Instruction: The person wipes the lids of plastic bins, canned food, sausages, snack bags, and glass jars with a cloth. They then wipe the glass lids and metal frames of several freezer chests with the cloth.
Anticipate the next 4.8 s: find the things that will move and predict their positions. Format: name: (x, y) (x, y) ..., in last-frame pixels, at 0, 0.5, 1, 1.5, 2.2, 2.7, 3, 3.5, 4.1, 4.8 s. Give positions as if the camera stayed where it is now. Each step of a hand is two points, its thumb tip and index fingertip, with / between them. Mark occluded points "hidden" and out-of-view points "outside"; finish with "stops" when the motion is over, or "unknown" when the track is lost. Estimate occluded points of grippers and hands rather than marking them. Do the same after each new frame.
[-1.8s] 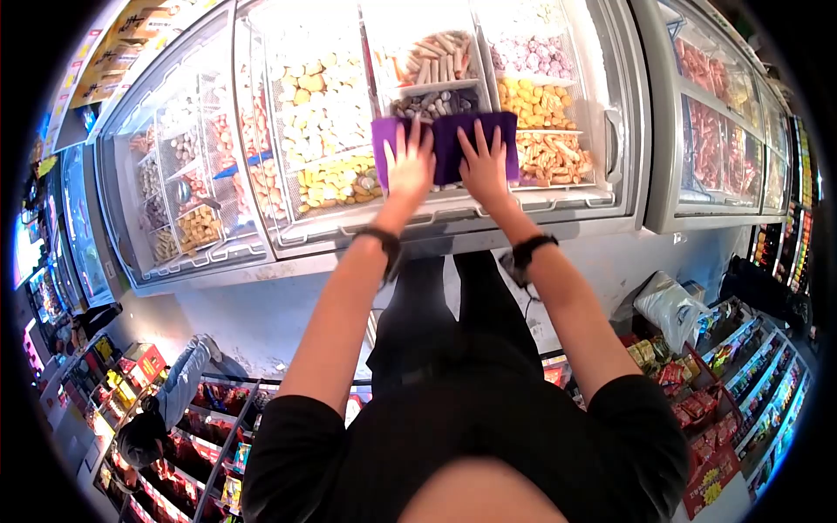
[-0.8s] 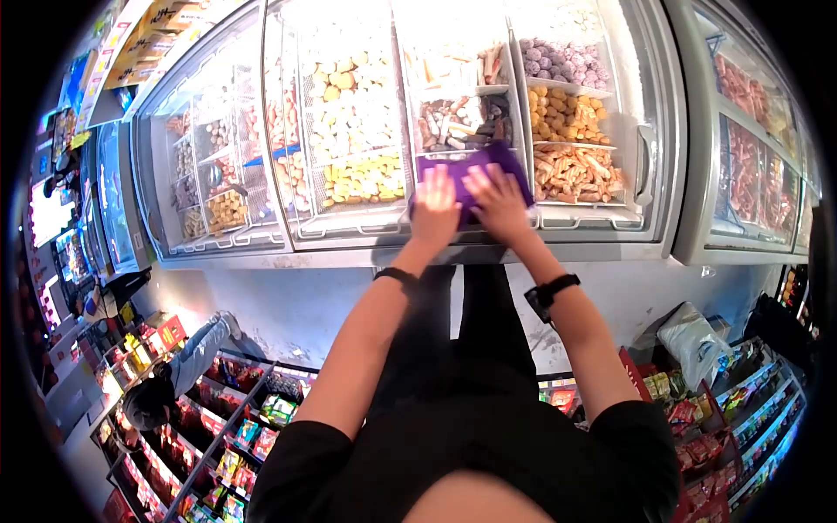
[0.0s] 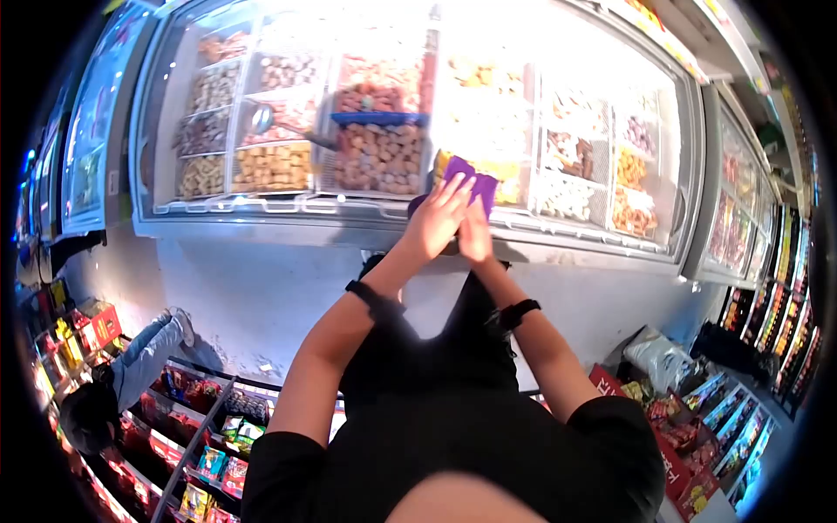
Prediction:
purple cloth: (460, 194) (354, 134) (387, 200) (431, 168) (312, 183) (345, 177) (446, 174) (556, 197) (505, 210) (323, 188)
left hand: (458, 214)/(469, 190) (352, 140)/(342, 110) (383, 219)/(378, 186) (432, 196)/(435, 162) (297, 197)/(285, 166) (333, 184)/(318, 156) (438, 189)/(431, 157) (545, 210)/(552, 184) (492, 217)/(497, 198) (324, 206)/(313, 180)
right hand: (457, 216)/(460, 196) (360, 156)/(366, 124) (395, 224)/(396, 198) (435, 195)/(452, 176) (320, 210)/(310, 176) (360, 202)/(354, 170) (468, 197)/(471, 169) (553, 208)/(568, 184) (494, 221)/(503, 200) (332, 216)/(326, 194)

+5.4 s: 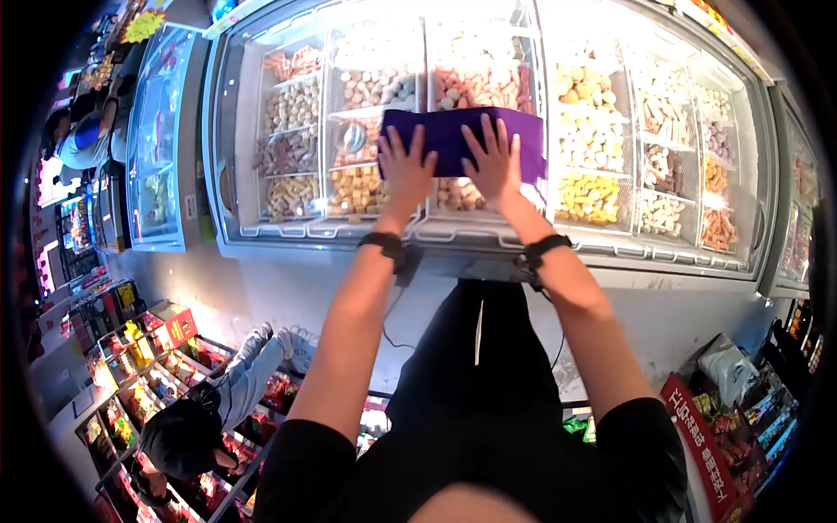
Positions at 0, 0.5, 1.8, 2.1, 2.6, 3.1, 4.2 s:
purple cloth: (458, 144) (461, 224) (168, 221) (171, 225) (151, 203) (145, 226) (108, 248)
left hand: (434, 154)/(421, 126) (445, 251)/(434, 222) (167, 240)/(162, 228) (171, 234)/(165, 221) (149, 209)/(145, 197) (146, 231)/(146, 225) (110, 252)/(106, 250)
right hand: (466, 159)/(466, 127) (459, 252)/(453, 226) (185, 232)/(180, 222) (176, 240)/(172, 223) (153, 216)/(151, 201) (146, 233)/(142, 224) (109, 246)/(106, 242)

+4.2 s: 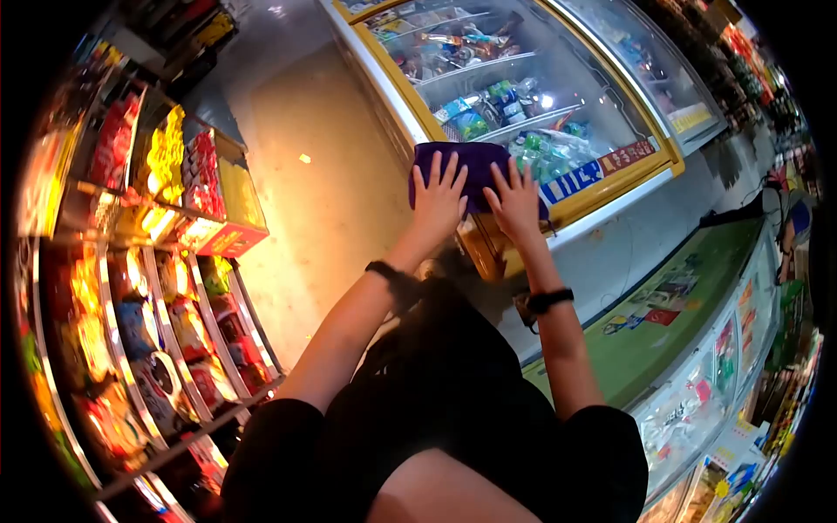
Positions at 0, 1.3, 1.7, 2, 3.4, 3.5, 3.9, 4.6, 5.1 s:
purple cloth: (476, 177) (426, 51) (460, 10) (445, 30) (471, 12) (486, 9) (519, 7) (482, 11) (504, 3)
left hand: (465, 199)/(465, 169) (416, 50)/(430, 39) (450, 10)/outside (429, 34)/(440, 23) (457, 10)/(470, 3) (473, 6)/outside (504, 1)/outside (465, 10)/(473, 2) (497, 3)/outside
right hand: (487, 190)/(495, 164) (423, 57)/(441, 44) (456, 10)/(465, 1) (440, 31)/(450, 20) (464, 14)/(478, 8) (479, 8)/(491, 3) outside (474, 13)/(488, 6) (501, 3)/outside

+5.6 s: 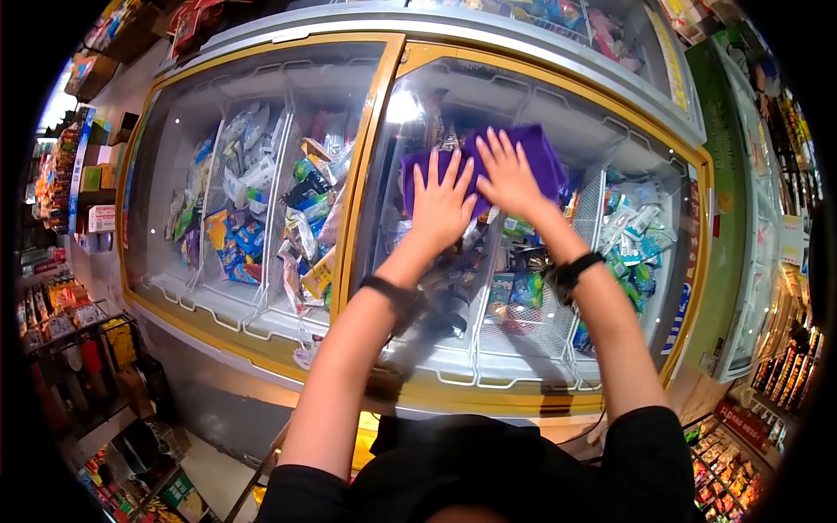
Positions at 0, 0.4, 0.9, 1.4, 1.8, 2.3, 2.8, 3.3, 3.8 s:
purple cloth: (480, 173) (446, 214) (498, 95) (618, 218) (462, 143) (584, 297) (572, 353) (445, 375) (507, 391)
left hand: (474, 198)/(471, 161) (430, 244)/(415, 211) (490, 100)/(481, 71) (617, 222)/(625, 198) (440, 143)/(429, 116) (570, 309)/(583, 278) (549, 353)/(567, 332) (414, 385)/(414, 362) (459, 379)/(463, 365)
right hand: (479, 180)/(481, 140) (434, 224)/(421, 188) (492, 90)/(494, 68) (620, 220)/(638, 204) (443, 141)/(449, 111) (576, 300)/(595, 272) (557, 353)/(583, 331) (456, 396)/(447, 378) (555, 387)/(573, 368)

